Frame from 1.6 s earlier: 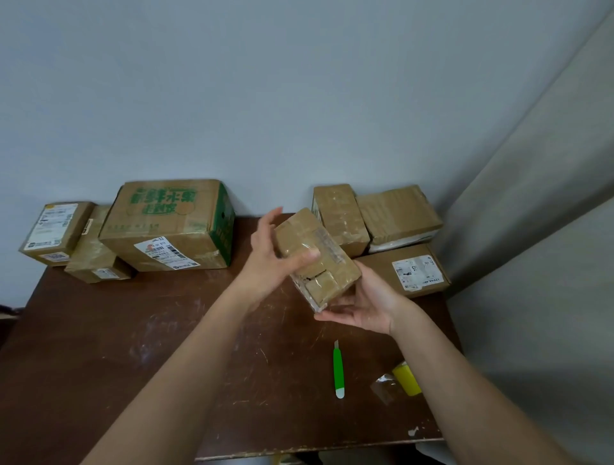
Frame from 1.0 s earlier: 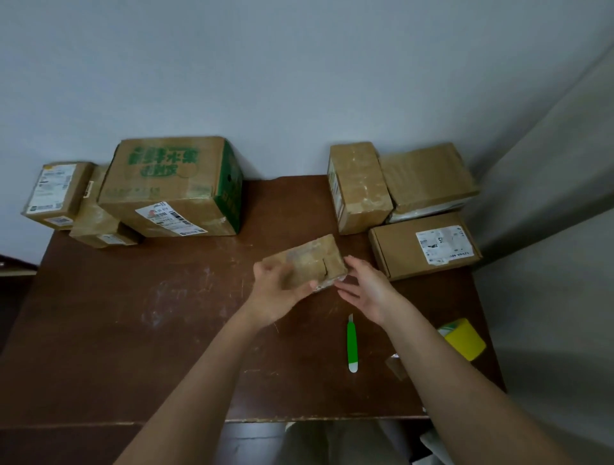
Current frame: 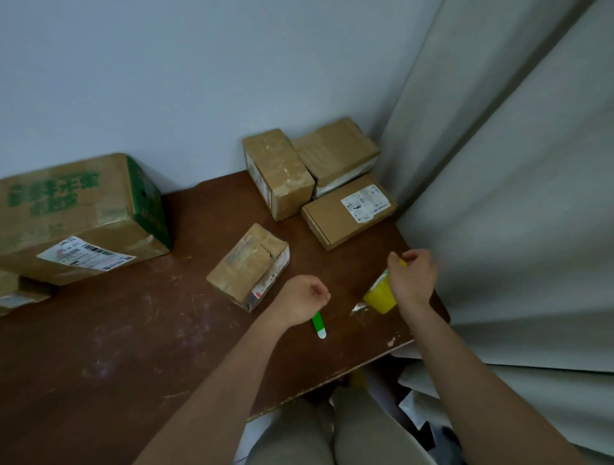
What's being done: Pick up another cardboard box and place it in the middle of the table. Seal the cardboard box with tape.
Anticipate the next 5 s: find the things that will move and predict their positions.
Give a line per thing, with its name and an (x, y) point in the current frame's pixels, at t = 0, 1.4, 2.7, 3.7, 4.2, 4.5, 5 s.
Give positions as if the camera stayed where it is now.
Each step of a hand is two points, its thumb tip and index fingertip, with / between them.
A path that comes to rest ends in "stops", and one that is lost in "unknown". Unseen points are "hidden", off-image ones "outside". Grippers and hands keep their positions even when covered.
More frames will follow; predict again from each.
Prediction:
small taped cardboard box: (249, 268) (249, 268) (249, 268) (261, 264) (271, 280) stops
yellow tape roll: (386, 290) (515, 262) (417, 248) (365, 201) (351, 185) (373, 183) (353, 213)
left hand: (328, 293)/(328, 296) (364, 290)/(366, 289) (282, 270)/(280, 268) (257, 239)/(256, 249) (250, 250)/(243, 256) (254, 220)/(257, 228) (283, 206)/(285, 210)
right hand: (392, 252)/(403, 255) (392, 267)/(383, 260) (372, 219)/(370, 211) (311, 223)/(320, 205) (292, 212)/(313, 182) (313, 207)/(337, 184) (331, 211)/(308, 221)

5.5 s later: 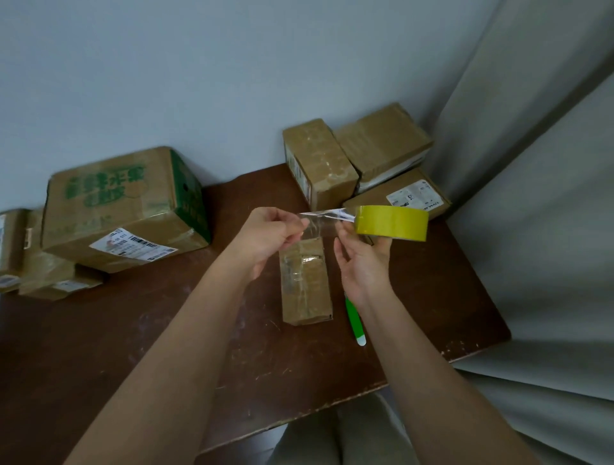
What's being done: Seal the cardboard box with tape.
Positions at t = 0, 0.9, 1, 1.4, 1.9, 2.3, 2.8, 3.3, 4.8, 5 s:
yellow tape roll: (391, 223) (372, 244) (372, 243) (378, 234) (379, 235) (372, 233) (368, 235) (365, 241) (357, 258) (359, 259)
left hand: (307, 221)/(302, 222) (297, 241)/(290, 232) (296, 241)/(289, 231) (279, 232)/(285, 236) (271, 250)/(278, 254) (266, 250)/(269, 255) (263, 255)/(269, 261) (275, 257)/(279, 265) (323, 233)/(311, 241) (330, 234)/(311, 239)
right hand: (336, 235)/(359, 216) (310, 262)/(336, 240) (307, 259)/(334, 239) (347, 235)/(366, 224) (339, 239)/(351, 239) (332, 239)/(345, 236) (328, 244)/(341, 241) (329, 245)/(342, 241) (337, 253)/(338, 255) (337, 254)/(338, 255)

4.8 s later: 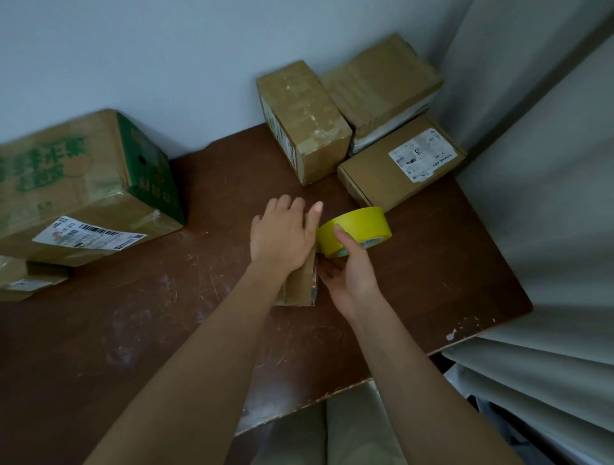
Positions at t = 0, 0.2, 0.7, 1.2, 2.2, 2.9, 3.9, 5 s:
small taped cardboard box: (297, 273) (304, 273) (278, 268) (251, 294) (271, 273) (271, 274) (269, 272) (266, 278)
yellow tape roll: (354, 232) (357, 232) (341, 223) (294, 228) (325, 225) (310, 223) (354, 208) (342, 232)
left hand: (312, 204)/(299, 214) (321, 205)/(300, 212) (290, 206)/(286, 205) (277, 279)/(219, 233) (281, 272)/(257, 224) (291, 268)/(238, 221) (273, 275)/(232, 231) (255, 281)/(239, 250)
right hand: (330, 227)/(332, 228) (331, 229)/(332, 229) (311, 223)/(314, 221) (277, 231)/(278, 232) (293, 218)/(312, 220) (267, 244)/(274, 227) (303, 212)/(362, 167) (295, 235)/(346, 196)

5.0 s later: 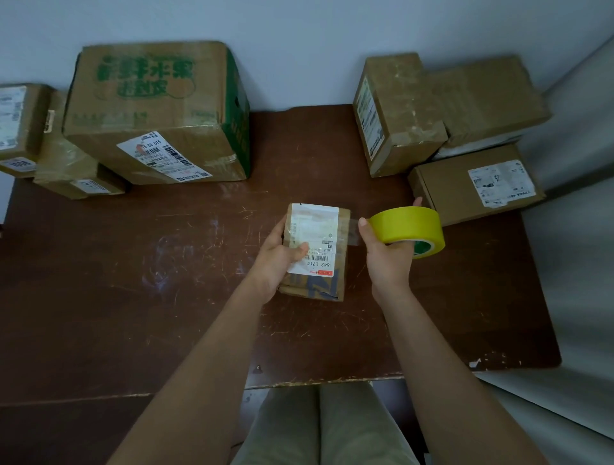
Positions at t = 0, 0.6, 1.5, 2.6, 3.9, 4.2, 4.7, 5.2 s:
small taped cardboard box: (316, 252) (315, 252) (319, 259) (339, 231) (344, 227) stops
yellow tape roll: (406, 232) (394, 233) (393, 235) (380, 189) (439, 218) (438, 217) (445, 221) (445, 223)
left hand: (305, 252)/(296, 218) (305, 243)/(292, 207) (353, 206)/(334, 219) (361, 237)/(323, 191) (356, 228)/(326, 199) (356, 228)/(328, 200) (351, 231)/(329, 199) (353, 231)/(334, 199)
right hand: (359, 221)/(420, 199) (352, 224)/(404, 200) (353, 223)/(355, 213) (336, 166)/(363, 138) (398, 194)/(446, 190) (395, 202)/(457, 190) (401, 201)/(473, 190) (401, 204)/(465, 191)

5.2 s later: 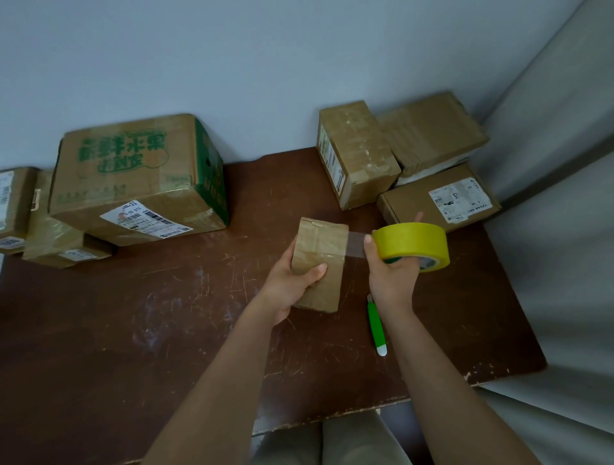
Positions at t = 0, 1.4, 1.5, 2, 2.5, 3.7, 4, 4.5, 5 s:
small taped cardboard box: (319, 265) (325, 279) (326, 280) (324, 276) (329, 272) (324, 272) (324, 272) (323, 273) (313, 281)
yellow tape roll: (410, 247) (386, 249) (385, 250) (380, 247) (381, 233) (397, 239) (394, 242) (391, 244) (377, 250)
left hand: (327, 266)/(308, 237) (342, 211)/(330, 234) (350, 212)/(330, 235) (328, 210)/(325, 232) (339, 271)/(302, 227) (320, 276)/(294, 247) (320, 276)/(294, 247) (320, 276)/(297, 247) (310, 284)/(293, 257)
right hand: (367, 235)/(423, 216) (348, 240)/(383, 225) (346, 241)/(381, 226) (359, 231)/(386, 211) (339, 220)/(380, 194) (352, 231)/(409, 202) (352, 234)/(405, 207) (349, 234)/(405, 208) (338, 245)/(385, 219)

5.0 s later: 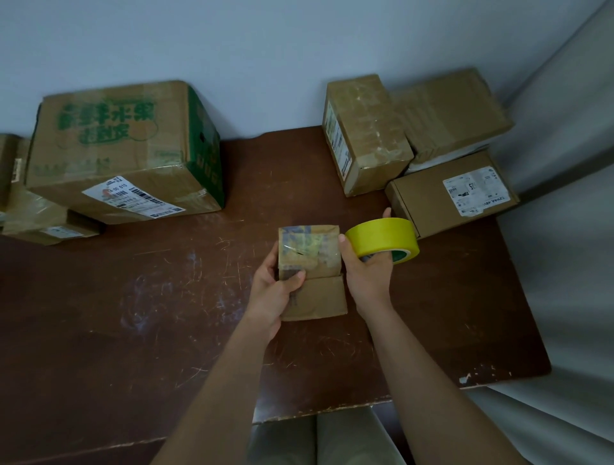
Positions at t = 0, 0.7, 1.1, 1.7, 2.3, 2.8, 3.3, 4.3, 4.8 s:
small taped cardboard box: (312, 271) (313, 269) (313, 270) (317, 273) (314, 273) (313, 273) (318, 279) (316, 277) (330, 265)
yellow tape roll: (382, 242) (379, 241) (379, 243) (382, 218) (387, 234) (381, 235) (378, 234) (375, 226) (359, 197)
left hand: (307, 275)/(291, 245) (298, 207)/(301, 203) (314, 219)/(302, 206) (339, 284)/(284, 220) (338, 282)/(271, 226) (334, 272)/(274, 225) (328, 219)/(310, 238) (315, 212)/(320, 218) (342, 236)/(283, 209)
right hand: (340, 234)/(393, 209) (338, 236)/(381, 209) (343, 235)/(389, 212) (336, 222)/(385, 186) (346, 230)/(393, 204) (341, 233)/(381, 210) (339, 231)/(355, 214) (351, 206)/(376, 177) (313, 199)/(343, 151)

